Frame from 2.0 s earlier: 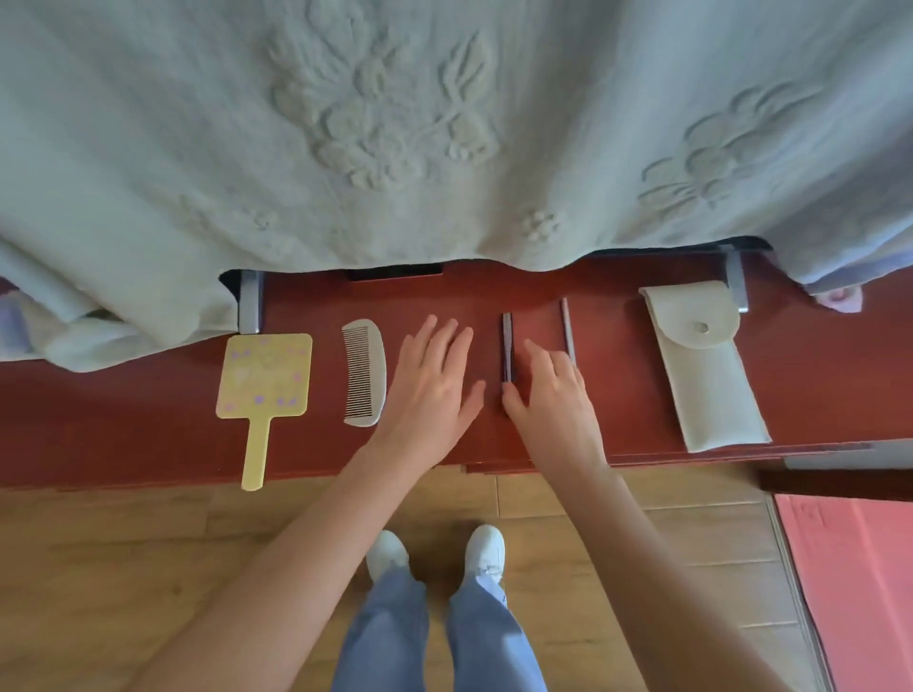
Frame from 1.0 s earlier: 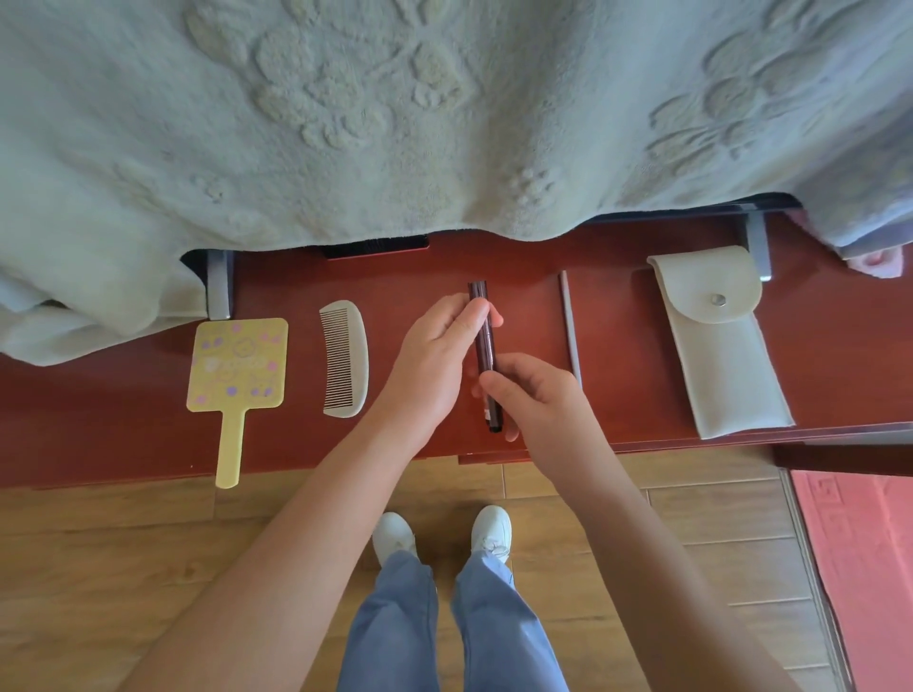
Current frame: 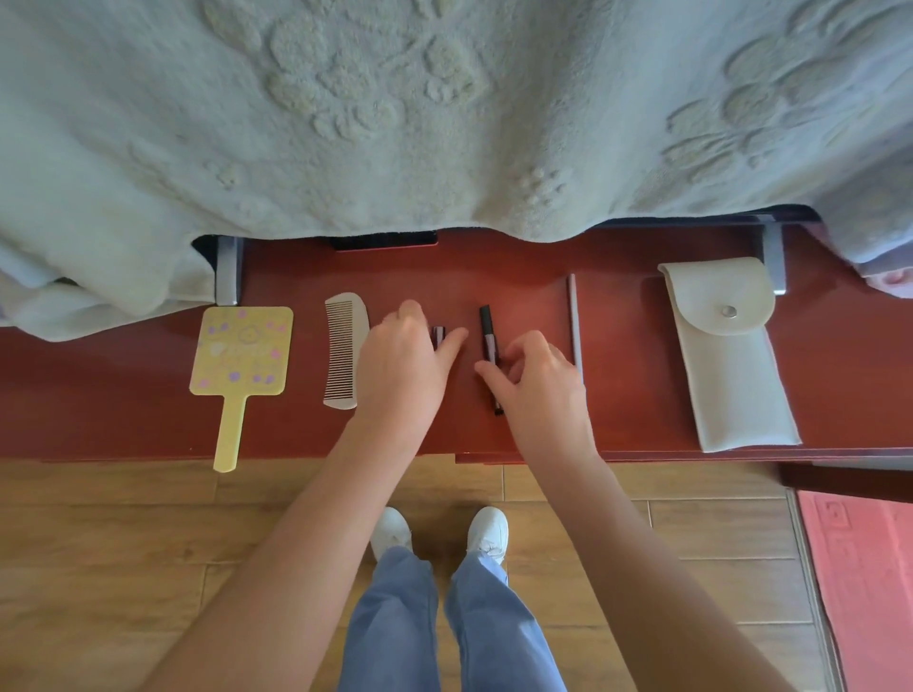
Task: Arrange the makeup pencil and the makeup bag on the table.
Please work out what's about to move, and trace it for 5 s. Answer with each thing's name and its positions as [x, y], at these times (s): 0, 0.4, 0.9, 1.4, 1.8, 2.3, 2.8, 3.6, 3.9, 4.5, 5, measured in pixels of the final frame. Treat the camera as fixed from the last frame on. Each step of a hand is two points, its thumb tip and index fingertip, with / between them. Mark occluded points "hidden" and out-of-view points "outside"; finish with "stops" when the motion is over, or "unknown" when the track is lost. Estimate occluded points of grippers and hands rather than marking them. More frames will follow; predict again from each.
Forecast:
dark makeup pencil: [491, 360] [525, 355] stops
thin pink and silver makeup pencil: [576, 335] [576, 335] [595, 359] [637, 398] [606, 355] [641, 360] stops
small pink pencil cap: [572, 291] [572, 291] [576, 288] [547, 188] [553, 323] [558, 332] [563, 342] stops
cream makeup bag with snap flap: [730, 355] [730, 355] [730, 355] [730, 355] [730, 355] [730, 355] [729, 354] [749, 407] [756, 423] [777, 455] [741, 481]
makeup brushes in clear sleeves: hidden hidden hidden hidden hidden hidden hidden [800, 352] [817, 357] [838, 367] [790, 373]
left hand: [460, 320]/[422, 324] [543, 312]/[515, 298] [581, 283]/[606, 309] [549, 173]/[580, 210] [563, 315]/[543, 318] [645, 296]/[624, 282] [725, 322]/[680, 282] [755, 423]/[744, 297] [760, 399]/[782, 305] [793, 430]/[822, 362] [759, 450]/[775, 389]
right hand: [486, 357]/[508, 350] [574, 351]/[594, 333] [592, 379]/[587, 382] [623, 413]/[624, 426] [597, 366]/[614, 362] [709, 334]/[715, 335] [758, 318]/[759, 269] [786, 327]/[786, 318] [785, 368]/[790, 342] [828, 311]/[834, 315] [767, 340]/[756, 335]

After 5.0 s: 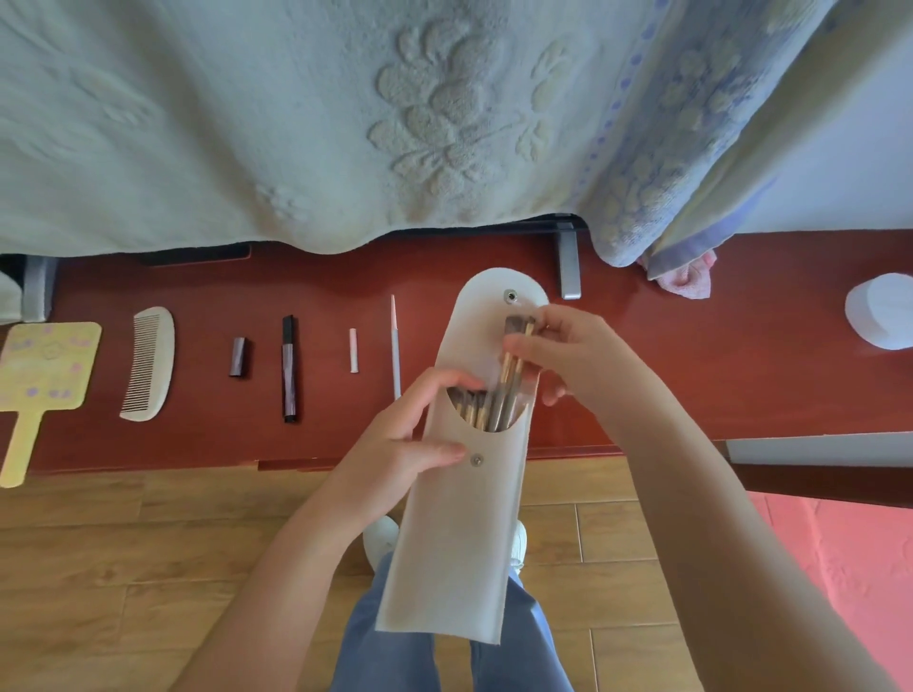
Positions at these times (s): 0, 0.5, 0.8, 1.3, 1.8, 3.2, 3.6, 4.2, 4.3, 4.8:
cream makeup bag with snap flap: [462, 478] [375, 450] [409, 424] [477, 429] [516, 402] [502, 407] [506, 404] [583, 396] [589, 385] [587, 370]
makeup brushes in clear sleeves: [511, 374] [500, 343] [493, 355] [490, 352] stops
left hand: [470, 447]/[487, 389] [371, 419]/[375, 362] [403, 401]/[396, 338] [483, 397]/[454, 312] [472, 333]/[458, 281] [481, 353]/[490, 314] [492, 358]/[468, 340] [564, 372]/[551, 318] [575, 367]/[557, 312] [597, 363]/[575, 308]
right hand: [502, 343]/[499, 338] [517, 285]/[517, 283] [486, 300]/[494, 280] [532, 283]/[534, 240] [523, 339]/[503, 343] [502, 364]/[535, 340] [500, 370]/[542, 340] [583, 354]/[618, 328] [587, 345]/[620, 314] [647, 363]/[668, 331]

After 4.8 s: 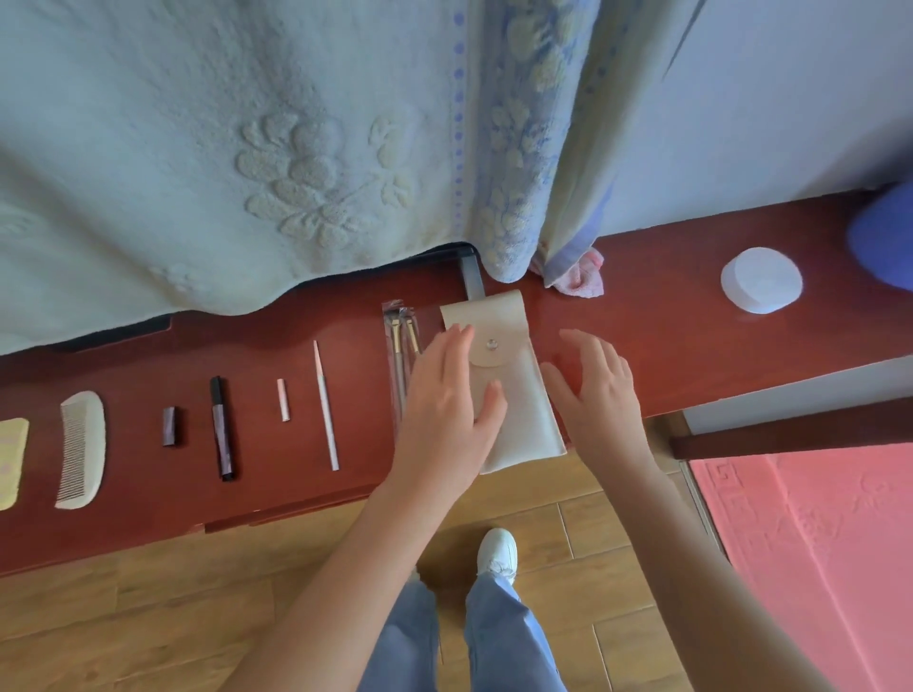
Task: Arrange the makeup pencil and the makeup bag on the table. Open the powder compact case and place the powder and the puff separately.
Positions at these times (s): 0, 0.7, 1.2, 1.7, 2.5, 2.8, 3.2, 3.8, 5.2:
round white powder compact: [762, 280] [762, 280] [762, 280] [762, 280] [762, 280] [750, 279] [839, 279] outside outside
left hand: [490, 375]/[468, 328] [691, 465]/[678, 350] [856, 442]/[808, 334] [849, 368]/[797, 280] [795, 324]/[747, 273] [753, 319]/[717, 282] [864, 333]/[787, 255] outside outside
right hand: [545, 365]/[561, 332] [709, 469]/[807, 419] [902, 454]/outside [878, 379]/outside [766, 303]/[777, 241] [736, 306]/[741, 241] [832, 318]/[816, 237] outside outside

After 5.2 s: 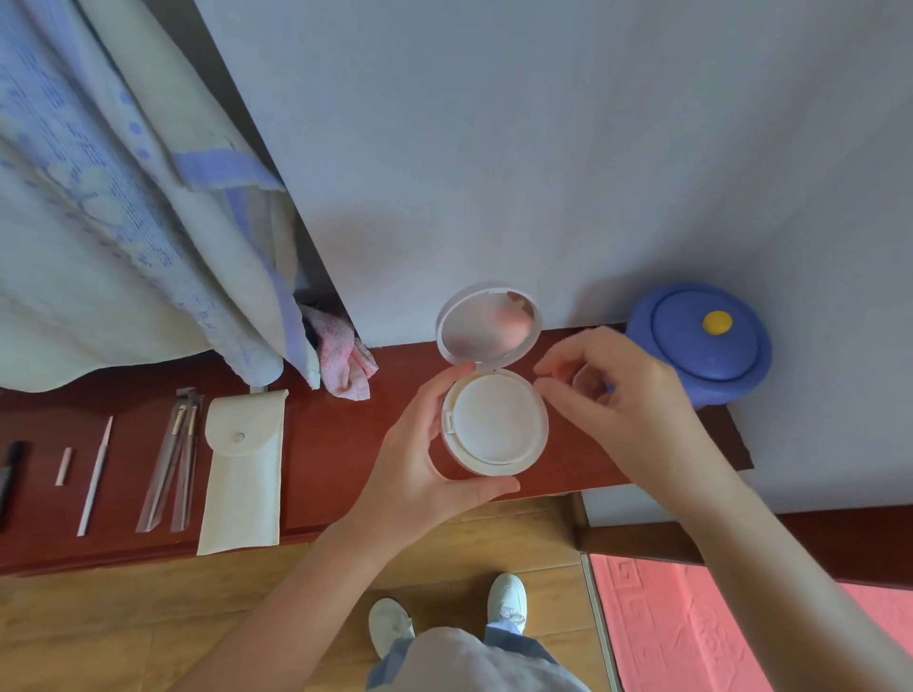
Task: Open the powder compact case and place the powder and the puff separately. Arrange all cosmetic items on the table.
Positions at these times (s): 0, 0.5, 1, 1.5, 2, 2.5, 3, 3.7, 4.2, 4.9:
round white powder compact: [495, 421] [492, 427] [492, 419] [494, 412] [464, 426] [423, 440] [422, 432] [417, 410] stops
left hand: [521, 482]/[485, 366] [520, 484]/[479, 381] [511, 476]/[474, 381] [447, 423]/[426, 360] [422, 465]/[378, 389] [378, 471]/[351, 413] [378, 462]/[343, 400] [125, 578]/[26, 553] outside outside
right hand: [537, 381]/[541, 373] [514, 395]/[512, 395] [525, 391]/[523, 341] [534, 413]/[511, 399] [493, 424]/[477, 413] [444, 433]/[438, 423] [443, 422]/[444, 406] [171, 552]/[194, 473] outside outside

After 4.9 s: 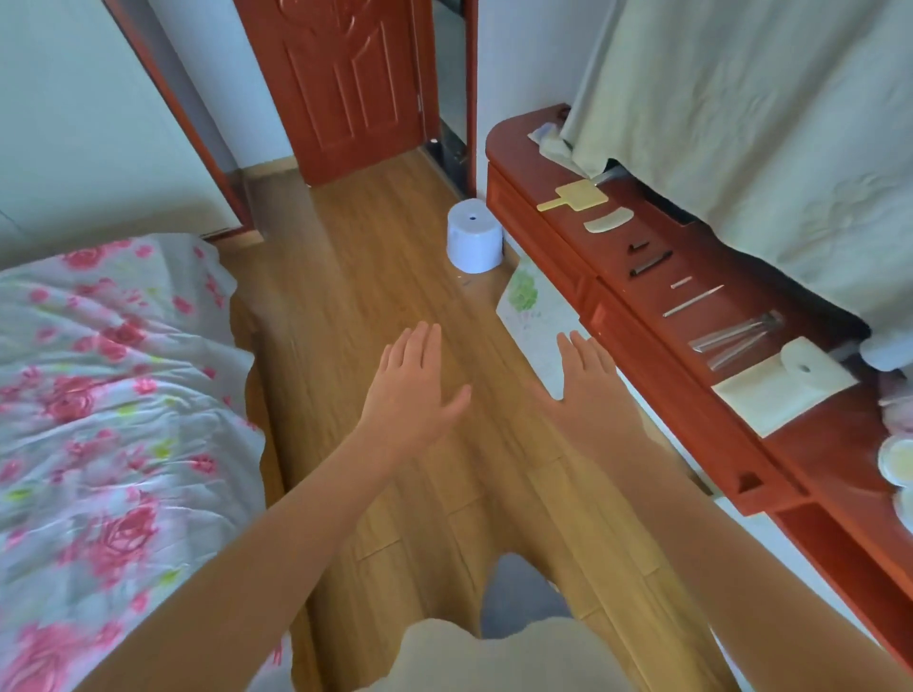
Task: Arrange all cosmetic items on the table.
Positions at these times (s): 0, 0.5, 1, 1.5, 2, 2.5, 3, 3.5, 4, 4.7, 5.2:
dark makeup pencil: [651, 264] [651, 264] [651, 264] [651, 264] [651, 264] [651, 264] [651, 264] [648, 266] [634, 248] stops
thin pink and silver makeup pencil: [693, 300] [693, 300] [693, 300] [693, 300] [693, 300] [693, 300] [693, 300] [693, 300] [693, 300] [693, 301] [676, 291]
yellow hand mirror: [581, 195] [581, 195] [581, 195] [581, 195] [583, 203] [595, 209] stops
left hand: [466, 381]/[430, 320] [500, 259]/[487, 210] [543, 201]/[543, 184] [553, 184]/[565, 174] [560, 212]/[577, 208] [572, 215]/[589, 211] [602, 232]/[624, 221] [626, 255]/[647, 244] [617, 244]/[640, 232] [667, 285]/[690, 273] [654, 282]/[686, 265]
right hand: [526, 379]/[565, 330] [550, 270]/[592, 245] [575, 208]/[615, 195] [566, 192]/[604, 189] [579, 239]/[600, 231] [586, 242]/[608, 232] [628, 272]/[649, 262] [625, 278]/[636, 266] [617, 256]/[621, 254] [667, 312]/[687, 309] [650, 305]/[668, 301]

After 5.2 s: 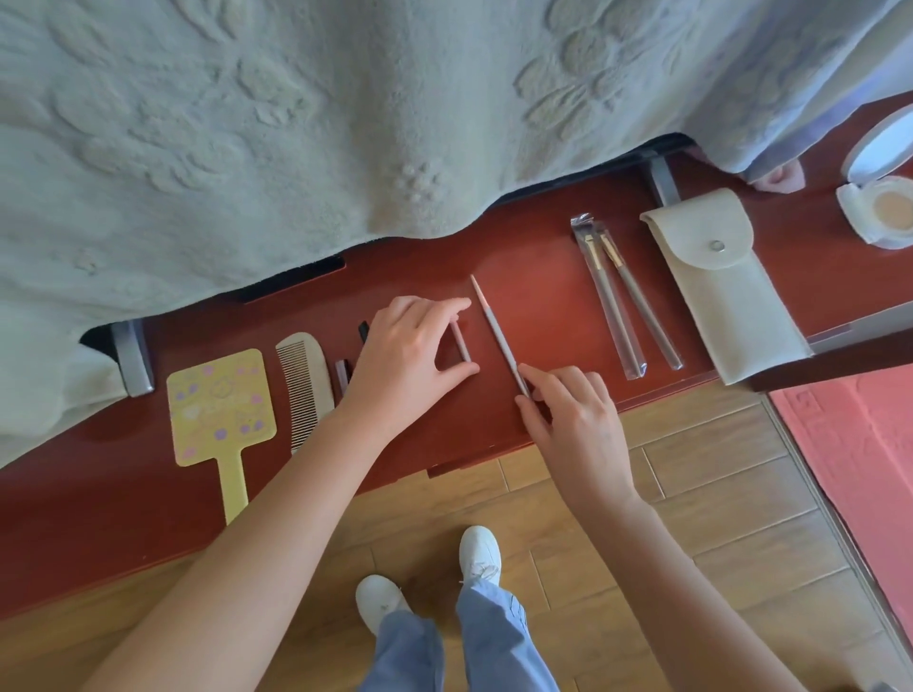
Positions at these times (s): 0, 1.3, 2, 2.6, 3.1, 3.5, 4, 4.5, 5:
thin pink and silver makeup pencil: [501, 340] [447, 335] stops
small pink pencil cap: [461, 341] [416, 358] stops
cream makeup bag with snap flap: [725, 285] [725, 285] [725, 285] [725, 285] [736, 285] [699, 295] [601, 310] [602, 306] [627, 285]
makeup brushes in clear sleeves: [622, 295] [623, 293] [515, 330] [518, 301] stops
left hand: [472, 369]/[459, 305] [613, 345]/[613, 300] [521, 391]/[501, 341] [592, 332]/[574, 300] [763, 320]/[730, 261] [702, 345]/[684, 285] [605, 353]/[579, 301] [611, 343]/[574, 298] [875, 249]/[833, 191]
right hand: [525, 398]/[527, 367] [663, 344]/[653, 312] [545, 385]/[530, 352] [618, 340]/[607, 307] [794, 316]/[794, 278] [747, 326]/[729, 290] [640, 342]/[628, 305] [633, 340]/[629, 298] outside

